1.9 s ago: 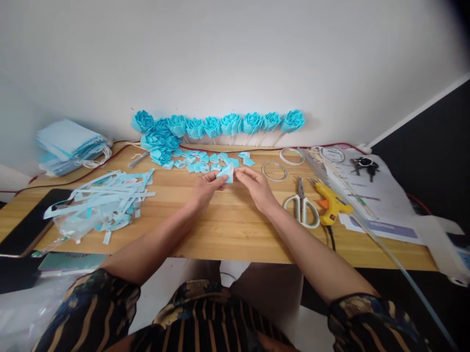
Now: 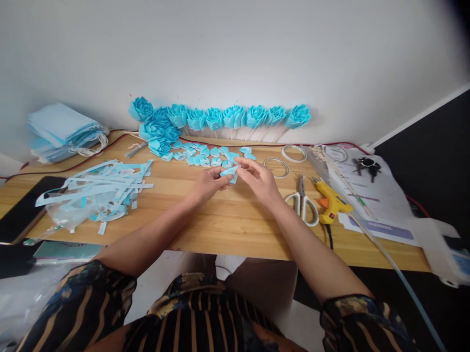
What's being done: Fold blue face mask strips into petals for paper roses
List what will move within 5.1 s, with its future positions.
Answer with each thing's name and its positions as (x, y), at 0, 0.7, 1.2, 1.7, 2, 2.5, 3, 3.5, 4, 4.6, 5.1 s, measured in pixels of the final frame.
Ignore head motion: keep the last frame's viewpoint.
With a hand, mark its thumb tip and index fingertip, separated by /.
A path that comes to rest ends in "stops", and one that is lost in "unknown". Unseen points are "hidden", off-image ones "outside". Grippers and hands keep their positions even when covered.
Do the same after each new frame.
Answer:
right hand: (237, 170)/(232, 163) (237, 173)/(229, 172) (240, 173)/(226, 168) (236, 172)/(237, 173) (237, 173)/(232, 173) (238, 173)/(226, 170) (237, 171)/(233, 165) (236, 172)/(232, 174) (239, 173)/(227, 171) (245, 168)/(234, 157) (238, 172)/(232, 160)

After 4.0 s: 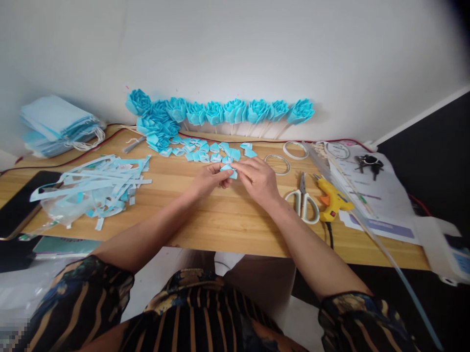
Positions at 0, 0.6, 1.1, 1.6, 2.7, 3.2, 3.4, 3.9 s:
right hand: (240, 169)/(227, 167) (245, 164)/(234, 153) (238, 169)/(232, 156) (238, 171)/(230, 157) (251, 162)/(244, 151) (315, 183)/(310, 180) (306, 180)/(305, 181) (307, 180)/(304, 181)

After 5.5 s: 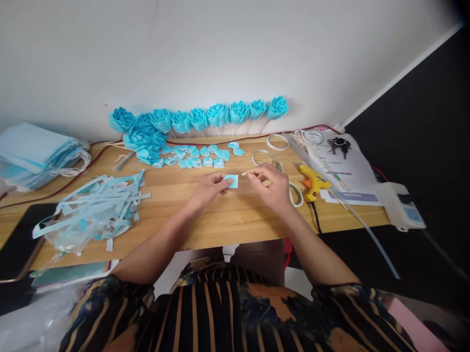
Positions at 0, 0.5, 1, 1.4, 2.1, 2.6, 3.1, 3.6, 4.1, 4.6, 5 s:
right hand: (249, 175)/(245, 176) (244, 182)/(238, 182) (241, 182)/(234, 182) (240, 184)/(232, 184) (240, 181)/(232, 182) (240, 181)/(232, 181) (245, 179)/(230, 172) (237, 179)/(231, 166) (238, 181)/(234, 169) (284, 161)/(279, 153) (286, 165)/(282, 164)

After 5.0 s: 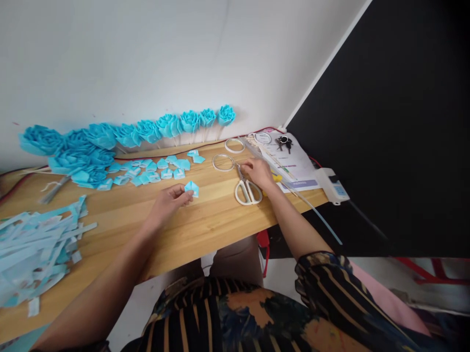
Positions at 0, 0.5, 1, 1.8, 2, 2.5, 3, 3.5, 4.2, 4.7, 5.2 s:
small white tape piece: hidden hidden hidden (240, 165) (227, 170) hidden hidden hidden hidden hidden hidden
left hand: (195, 192)/(190, 198) (195, 192)/(190, 198) (196, 192)/(191, 199) (197, 193)/(192, 200) (196, 191)/(192, 200) (194, 192)/(191, 201) (196, 193)/(191, 203) (193, 191)/(190, 202) (192, 189)/(188, 198) (192, 189)/(186, 197) (186, 185)/(184, 189)
right hand: (244, 166)/(240, 166) (242, 167)/(237, 166) (240, 167)/(237, 167) (244, 165)/(241, 166) (231, 169)/(228, 171) (204, 187)/(196, 189) (202, 188)/(196, 190) (201, 188)/(193, 189) (193, 187)/(186, 173) (188, 182)/(182, 171) (194, 176)/(189, 166)

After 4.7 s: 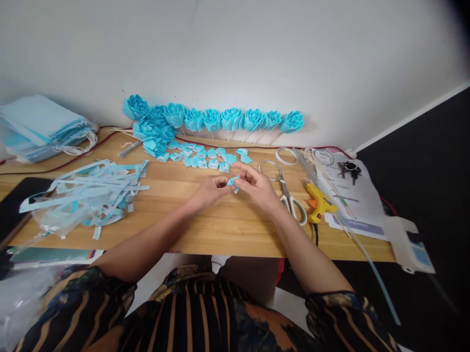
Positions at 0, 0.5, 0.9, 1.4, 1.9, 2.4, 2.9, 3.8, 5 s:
folded blue mask petal: (234, 184) (237, 177) (232, 184) (235, 187) (241, 212) (240, 211) (242, 206) stops
left hand: (238, 187)/(228, 192) (234, 181)/(229, 184) (236, 183)/(230, 184) (225, 169)/(224, 175) (228, 179)/(229, 186) (226, 180)/(227, 188) (228, 178)/(228, 183) stops
right hand: (237, 179)/(233, 165) (245, 175)/(240, 163) (232, 187)/(231, 167) (240, 193)/(237, 175) (242, 219)/(241, 201) (243, 216)/(242, 201) (247, 208)/(242, 196) stops

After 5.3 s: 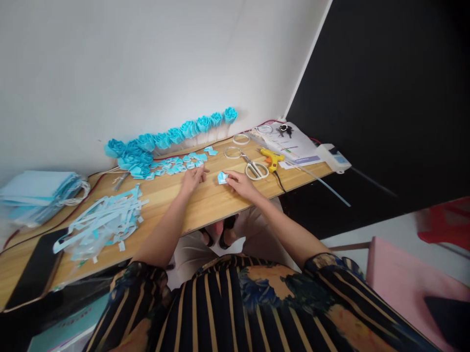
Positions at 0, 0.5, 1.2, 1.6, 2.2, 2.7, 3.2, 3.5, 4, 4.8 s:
folded blue mask petal: (222, 178) (224, 176) (230, 184) (232, 186) (228, 188) (227, 187) (226, 185) (224, 181) (222, 175) (212, 170)
left hand: (205, 166)/(209, 174) (222, 180)/(222, 181) (224, 185)/(224, 188) (227, 183)/(227, 186) (227, 185)/(223, 190) (226, 183)/(223, 188) (222, 177)/(220, 184) (220, 174)/(217, 181) (215, 171)/(213, 178) (201, 167)/(204, 167)
right hand: (226, 180)/(220, 172) (226, 180)/(223, 177) (225, 181)/(226, 182) (226, 179)/(227, 183) (228, 177)/(227, 184) (229, 176)/(228, 183) (229, 175)/(230, 183) (238, 172)/(236, 177) (252, 171)/(255, 167) (248, 172)/(249, 168)

